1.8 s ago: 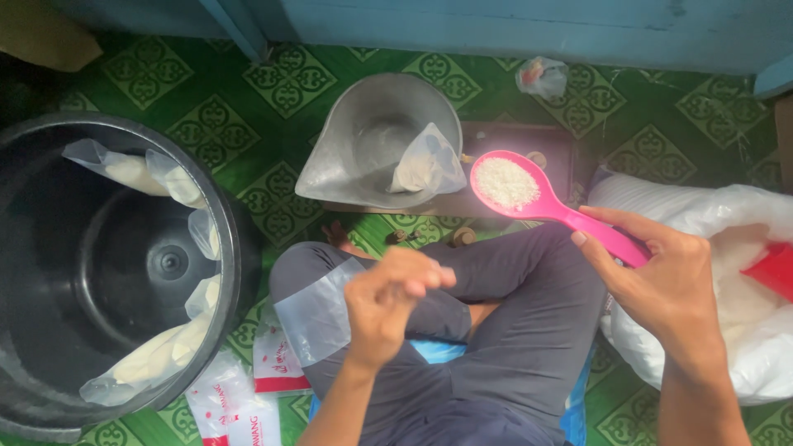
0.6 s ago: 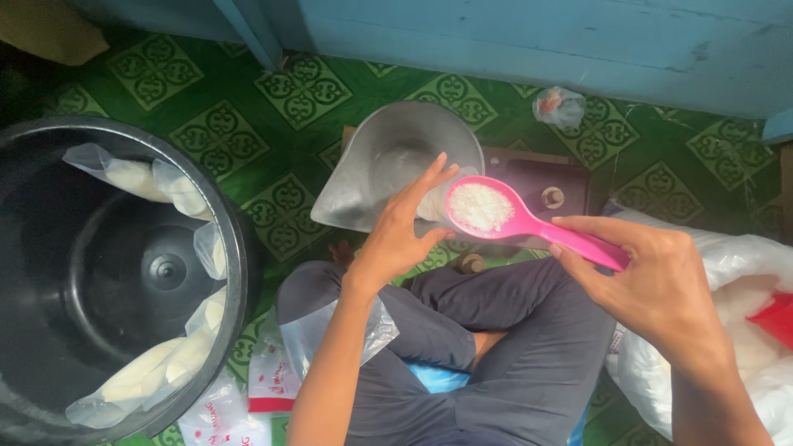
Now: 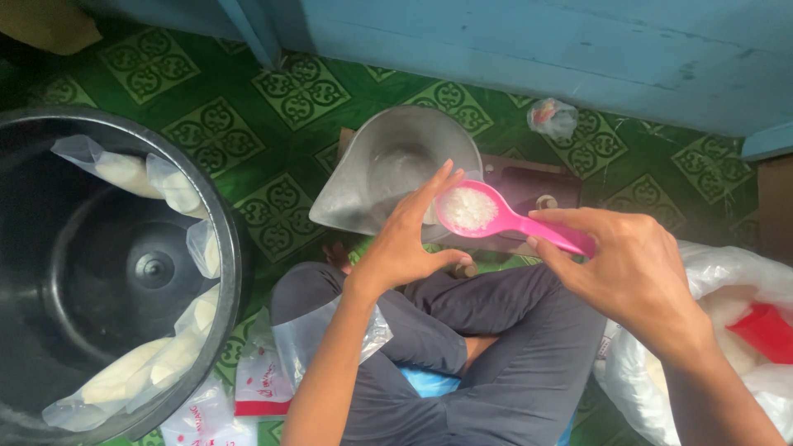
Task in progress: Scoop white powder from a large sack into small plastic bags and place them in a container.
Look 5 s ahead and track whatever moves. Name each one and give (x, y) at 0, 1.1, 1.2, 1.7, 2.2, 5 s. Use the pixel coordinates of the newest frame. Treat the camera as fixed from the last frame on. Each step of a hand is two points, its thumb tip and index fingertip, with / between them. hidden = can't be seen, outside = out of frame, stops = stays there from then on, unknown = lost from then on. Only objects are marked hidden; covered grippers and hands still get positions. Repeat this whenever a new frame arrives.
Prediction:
pink plastic spoon: (508, 221) (479, 218) (481, 218) (486, 224) (558, 259) (692, 348)
left hand: (471, 263)/(448, 163) (433, 234)/(448, 161) (432, 237)/(442, 163) (416, 268)/(415, 205) (434, 341)/(425, 270) unknown
right hand: (540, 242)/(537, 217) (498, 244)/(495, 226) (501, 245)/(496, 228) (513, 255)/(509, 238) (591, 291)/(597, 265) (684, 380)/(688, 363)

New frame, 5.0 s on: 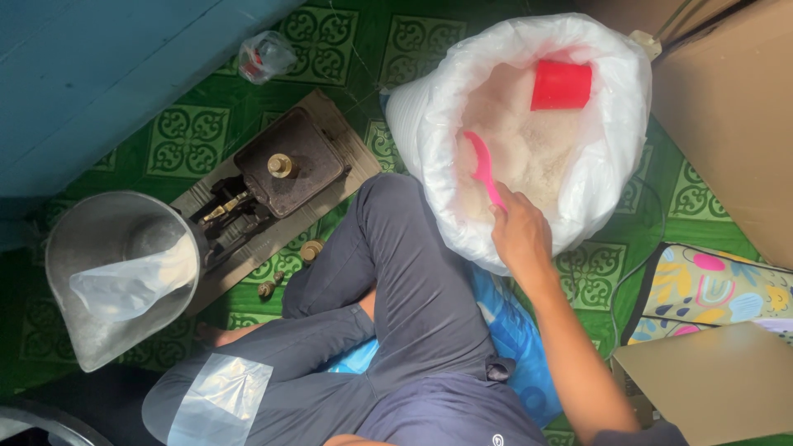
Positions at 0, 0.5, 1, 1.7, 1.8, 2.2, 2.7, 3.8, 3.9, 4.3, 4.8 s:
pink plastic spoon: (486, 173) (503, 178) (523, 181) (524, 172) (519, 171) (445, 176) (240, 251) (123, 306) (118, 311) (83, 324) (55, 324)
right hand: (495, 208)/(494, 187) (516, 209)/(515, 186) (548, 211)/(543, 204) (536, 210)/(545, 192) (535, 208)/(543, 189) (468, 217)/(474, 187) (256, 284)/(247, 255) (110, 337)/(113, 310) (102, 343)/(108, 315) (48, 360)/(71, 324) (1, 359)/(46, 321)

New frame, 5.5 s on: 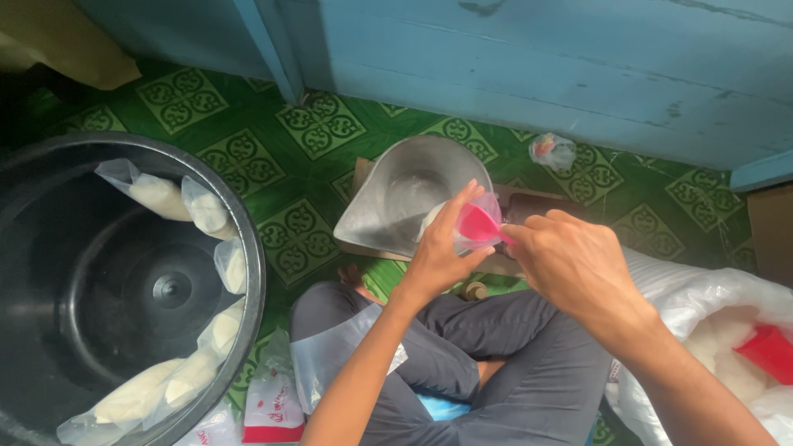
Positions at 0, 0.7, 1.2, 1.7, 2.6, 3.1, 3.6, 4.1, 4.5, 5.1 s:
pink plastic spoon: (494, 230) (580, 256) (769, 370) (740, 422) (703, 392) stops
small clear plastic bag of white powder: (468, 223) (457, 220) (457, 220) (457, 220) (457, 220) (457, 220) (453, 223) (474, 235) (493, 307) (490, 294)
left hand: (493, 251)/(474, 182) (474, 282)/(461, 205) (547, 407)/(548, 387) (507, 392)/(510, 375) (429, 424)/(438, 416) (404, 422)/(415, 421) (404, 414)/(414, 415) (432, 421)/(443, 417) (521, 350)/(454, 291) (491, 342)/(483, 279)
right hand: (516, 248)/(522, 255) (629, 291)/(625, 264) outside outside/(778, 422) (756, 392)/outside (536, 307)/(540, 305) (482, 215)/(482, 195) (501, 210)/(497, 206) (568, 303)/(566, 298) (583, 275)/(581, 269)

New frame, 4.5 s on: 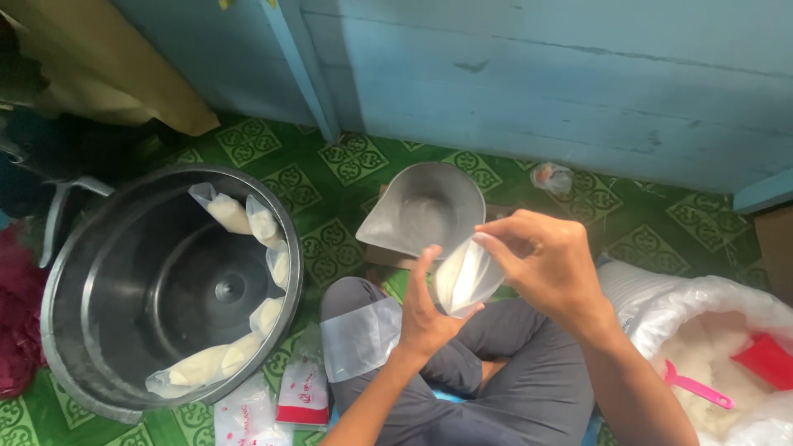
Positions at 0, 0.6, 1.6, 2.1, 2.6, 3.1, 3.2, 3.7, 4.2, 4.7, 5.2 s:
pink plastic spoon: (688, 384) (688, 384) (688, 384) (688, 384) (688, 384) (688, 384) (688, 384) (688, 384) (692, 392) (697, 399) (685, 365)
small clear plastic bag of white powder: (467, 275) (469, 270) (448, 223) (463, 229) (467, 228) (467, 230) (467, 231) (468, 233) (473, 226) stops
left hand: (481, 300)/(428, 250) (464, 300)/(455, 249) (430, 225)/(429, 209) (447, 224)/(448, 208) (462, 227)/(448, 200) (468, 237)/(450, 196) (468, 238)/(447, 193) (488, 233)/(487, 208) (538, 420)/(541, 382) (552, 445)/(544, 401) outside/(541, 401)
right hand: (482, 237)/(479, 233) (496, 223)/(494, 219) (464, 200)/(459, 195) (482, 207)/(478, 204) (489, 221)/(494, 210) (495, 221)/(494, 212) (494, 222)/(496, 212) (511, 243)/(519, 221) (671, 342)/(692, 346) (725, 424)/(712, 414) (688, 404)/(686, 370)

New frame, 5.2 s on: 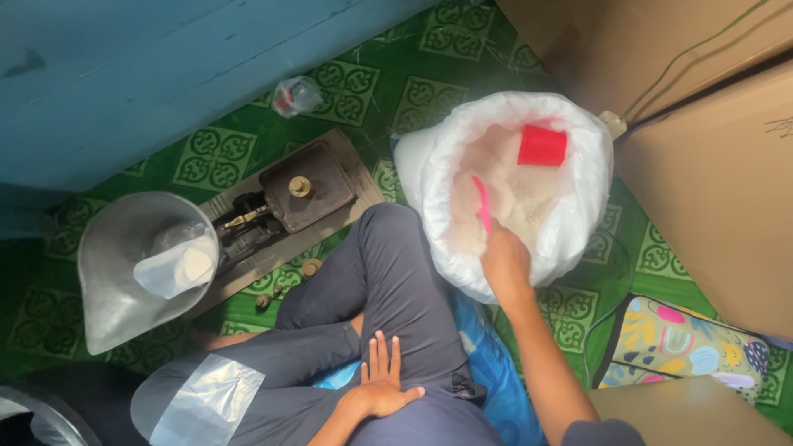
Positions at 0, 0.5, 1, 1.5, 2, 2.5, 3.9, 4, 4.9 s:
pink plastic spoon: (484, 211) (499, 210) (513, 222) (520, 222) (518, 219) (459, 225) (133, 319) (128, 319) (109, 309)
small clear plastic bag of white powder: (177, 266) (177, 266) (177, 266) (177, 266) (177, 266) (177, 266) (160, 288) (162, 285) (170, 278)
left hand: (424, 391)/(395, 339) (425, 389)/(394, 338) (427, 388)/(396, 336) (426, 387)/(395, 336) (424, 387)/(395, 336) (409, 389)/(392, 339) (153, 347)/(92, 314) (164, 344)/(101, 306) (171, 332)/(108, 289)
right hand: (498, 249)/(485, 218) (524, 256)/(505, 221) (533, 248)/(528, 241) (530, 249)/(534, 235) (528, 244)/(533, 230) (494, 248)/(498, 229) (176, 304)/(192, 286) (172, 303)/(186, 285) (144, 286)/(167, 272)

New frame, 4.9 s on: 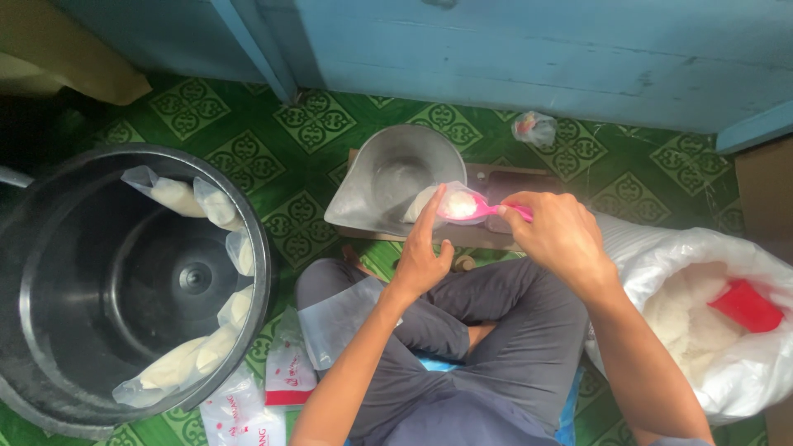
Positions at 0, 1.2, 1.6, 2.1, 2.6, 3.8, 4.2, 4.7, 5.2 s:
pink plastic spoon: (481, 209) (475, 210) (474, 212) (479, 218) (531, 221) (677, 330) (687, 313) (722, 338) (716, 339)
left hand: (444, 247)/(443, 189) (446, 229)/(434, 172) (449, 230)/(436, 174) (455, 233)/(445, 176) (462, 240)/(442, 179) (550, 416)/(538, 354) (546, 416)/(529, 352) (549, 419)/(530, 353) (552, 420)/(533, 354)
right hand: (505, 209)/(503, 207) (490, 223)/(490, 209) (488, 227)/(490, 213) (495, 234)/(494, 218) (555, 240)/(555, 225) (669, 355)/(674, 341) (678, 337)/(678, 312) (730, 368)/(729, 358) (735, 374)/(721, 360)

